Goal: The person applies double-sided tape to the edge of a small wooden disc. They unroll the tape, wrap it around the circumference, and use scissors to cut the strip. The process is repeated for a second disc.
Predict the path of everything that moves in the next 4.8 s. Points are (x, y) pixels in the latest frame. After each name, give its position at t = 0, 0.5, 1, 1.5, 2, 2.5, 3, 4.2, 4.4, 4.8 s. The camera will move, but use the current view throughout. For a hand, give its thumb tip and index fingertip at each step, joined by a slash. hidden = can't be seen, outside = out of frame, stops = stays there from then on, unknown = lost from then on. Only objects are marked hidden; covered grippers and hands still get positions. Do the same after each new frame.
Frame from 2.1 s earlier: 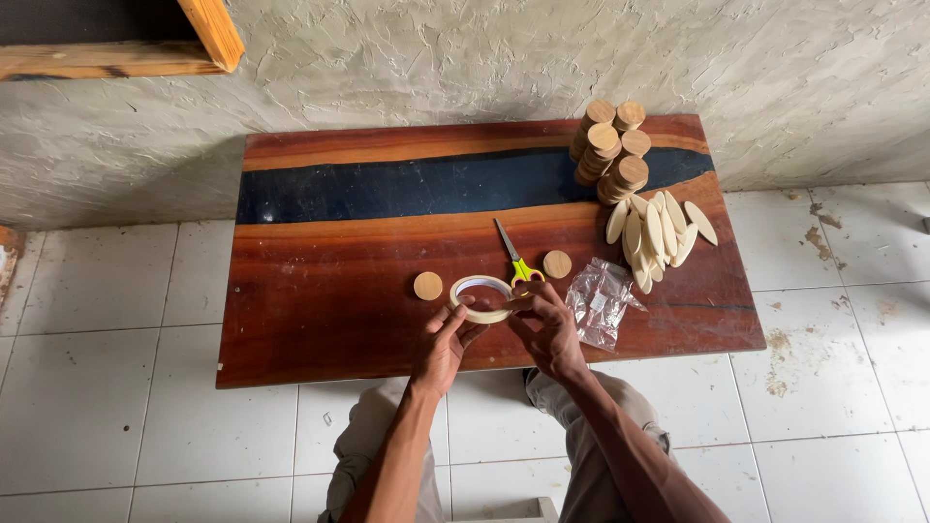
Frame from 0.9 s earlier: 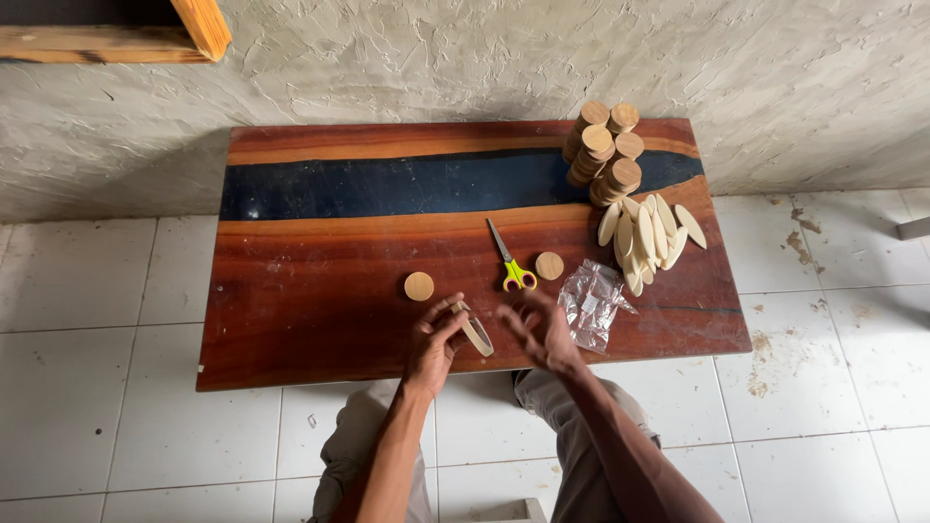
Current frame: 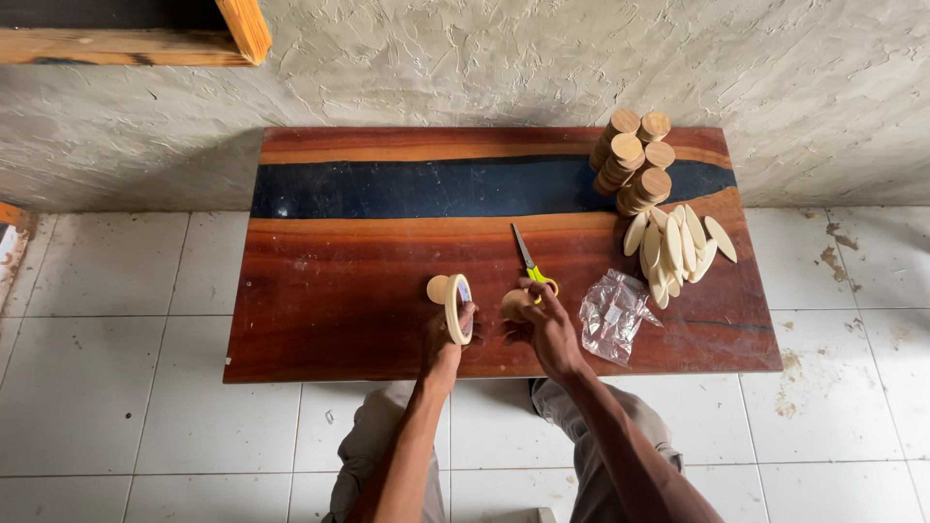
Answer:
roll of cream tape: (459, 309) (484, 329) (492, 297) (501, 299) (501, 303) (498, 316) (491, 305) (484, 299) stops
small round wooden disc: (516, 305) (515, 310) (518, 303) (527, 299) (549, 295) (543, 302) (533, 316) hidden hidden hidden
left hand: (473, 303)/(477, 311) (468, 310)/(467, 290) (503, 325)/(497, 306) (505, 324)/(505, 301) (499, 325)/(500, 310) (488, 318)/(491, 307) (499, 321)/(505, 315) (502, 330)/(503, 310) stops
right hand: (524, 306)/(521, 281) (501, 323)/(492, 321) (498, 322)/(493, 319) (505, 315)/(501, 312) (543, 305)/(543, 279) (522, 326)/(521, 318) (498, 338)/(507, 338) (508, 322)/(506, 313) stops

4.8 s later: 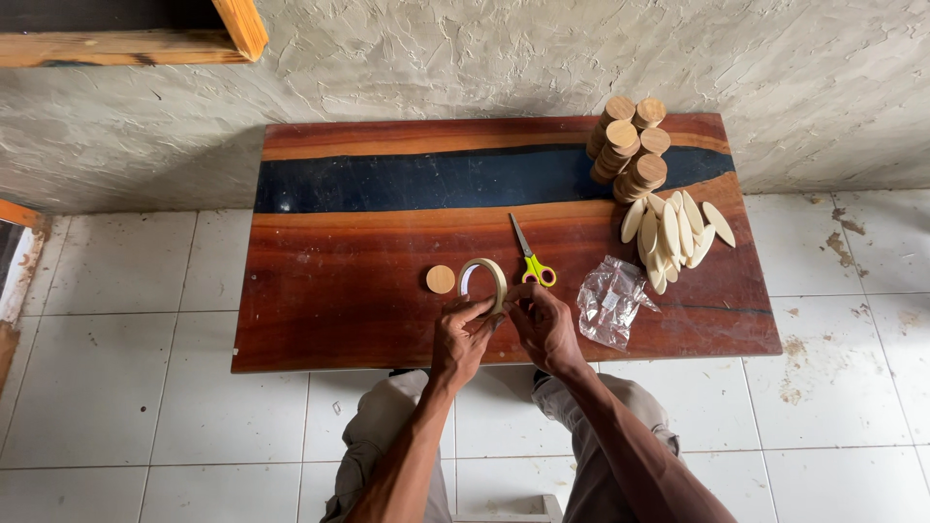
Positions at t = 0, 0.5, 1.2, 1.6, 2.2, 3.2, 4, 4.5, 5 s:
roll of cream tape: (482, 286) (479, 285) (480, 283) (477, 281) (489, 286) (497, 294) (495, 335) (494, 340) (484, 312)
small round wooden disc: hidden hidden hidden hidden hidden hidden (530, 291) (495, 301) (463, 285)
left hand: (500, 318)/(499, 298) (497, 315)/(498, 298) (500, 313)/(495, 296) (502, 311)/(499, 292) (506, 315)/(511, 293) (506, 310)/(510, 292) (496, 319)/(497, 317) (501, 314)/(501, 318) (477, 300)/(480, 292)
right hand: (506, 306)/(506, 299) (505, 303)/(504, 301) (506, 301)/(506, 298) (507, 298)/(506, 296) (514, 304)/(519, 305) (509, 317)/(509, 319) (533, 297)/(540, 268) (498, 312)/(503, 293) (503, 310)/(519, 291)

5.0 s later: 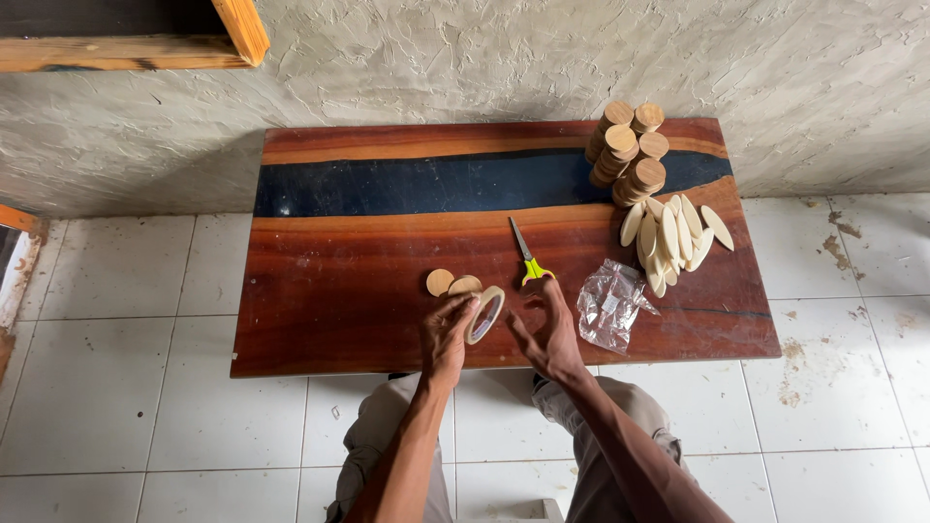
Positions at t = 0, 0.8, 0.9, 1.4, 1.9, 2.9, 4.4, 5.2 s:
roll of cream tape: (485, 315) (520, 305) (525, 304) (519, 322) stops
small round wooden disc: (465, 288) (478, 295) (473, 297) (478, 304) (483, 311) (487, 310) stops
left hand: (479, 303)/(481, 295) (478, 306)/(494, 296) (470, 306)/(469, 291) (483, 307)/(486, 299) (484, 317)/(490, 308) stops
right hand: (505, 312)/(521, 294) (532, 303)/(530, 305) (535, 296)/(527, 299) (522, 309)/(519, 310) (505, 313)/(511, 315) (504, 311)/(516, 315) stops

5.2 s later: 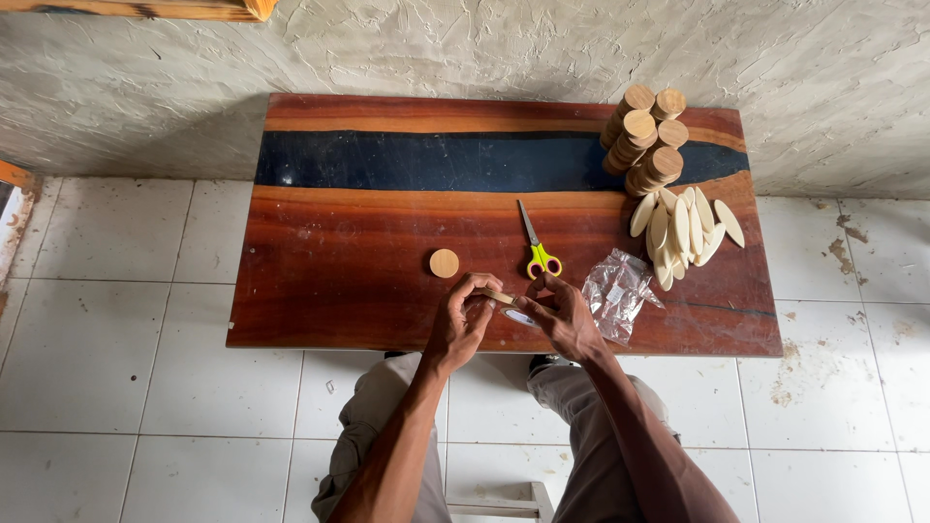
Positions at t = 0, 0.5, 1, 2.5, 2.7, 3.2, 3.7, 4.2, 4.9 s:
roll of cream tape: (525, 315) (523, 316) (523, 316) (525, 307) (526, 303) (521, 300) (542, 285) stops
small round wooden disc: (498, 295) (497, 295) (498, 297) (496, 289) (496, 285) (485, 279) (489, 285) (487, 288) (484, 293)
left hand: (491, 303)/(499, 294) (491, 302)/(499, 294) (492, 302)/(500, 293) (504, 301)/(491, 281) (504, 299)/(487, 268) (495, 297)/(480, 260) (504, 308)/(484, 264) stops
right hand: (517, 297)/(527, 300) (516, 297)/(525, 300) (515, 299)/(525, 304) (505, 299)/(509, 296) (504, 300)/(508, 293) (497, 312)/(508, 309) (509, 298)/(523, 304) (501, 301)/(521, 308) (506, 301)/(527, 316)

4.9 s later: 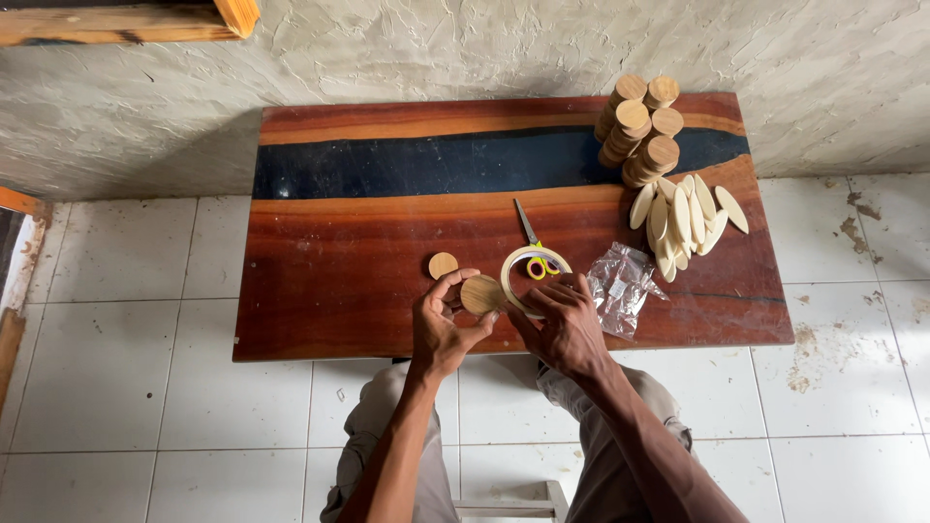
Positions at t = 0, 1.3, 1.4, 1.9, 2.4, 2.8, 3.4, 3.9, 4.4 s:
roll of cream tape: (536, 280) (653, 355) (651, 354) (651, 357) (643, 373) (632, 367) (632, 355) (628, 356) (624, 371)
small round wooden disc: (481, 295) (532, 394) (532, 398) (534, 409) (523, 420) (520, 430) (525, 431) (516, 426) (511, 421)
left hand: (496, 318)/(478, 273) (565, 453)/(525, 346) (565, 458)/(529, 349) (561, 469)/(533, 354) (561, 469)/(525, 366) (552, 474)/(527, 371) (556, 482)/(535, 378) (536, 480)/(511, 377) (550, 474)/(534, 352)
right hand: (502, 302)/(524, 315) (585, 413)/(611, 418) (585, 415)/(610, 420) (578, 422)/(616, 425) (584, 432)/(608, 440) (567, 427)/(605, 428) (590, 434)/(613, 424) (565, 429)/(605, 420) (549, 435)/(589, 418)

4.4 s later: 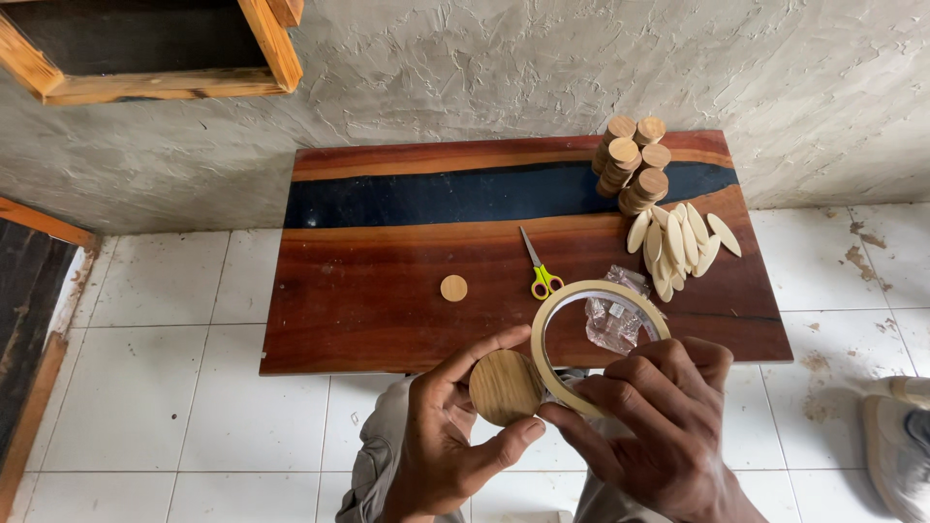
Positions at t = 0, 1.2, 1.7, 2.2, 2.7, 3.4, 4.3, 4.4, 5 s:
roll of cream tape: (602, 350) (592, 352) (591, 345) (590, 334) (586, 324) (561, 300) (569, 354) (578, 357) (586, 362)
small round wooden disc: (506, 386) (500, 404) (509, 406) (512, 405) (506, 370) (501, 321) (509, 358) stops
left hand: (536, 424)/(525, 333) (536, 441)/(515, 340) (548, 444)/(518, 332) (548, 449)/(518, 320) (527, 413)/(488, 288) (507, 324)/(497, 300) (514, 325)/(507, 376) (512, 336)/(528, 386) (523, 354)/(530, 341)
right hand: (539, 404)/(574, 391) (548, 409)/(578, 405) (557, 407)/(586, 402) (563, 401)/(578, 386) (555, 375)/(555, 340) (533, 329)/(532, 331) (568, 337)/(550, 325) (582, 340)/(572, 324) (599, 326)/(588, 312)

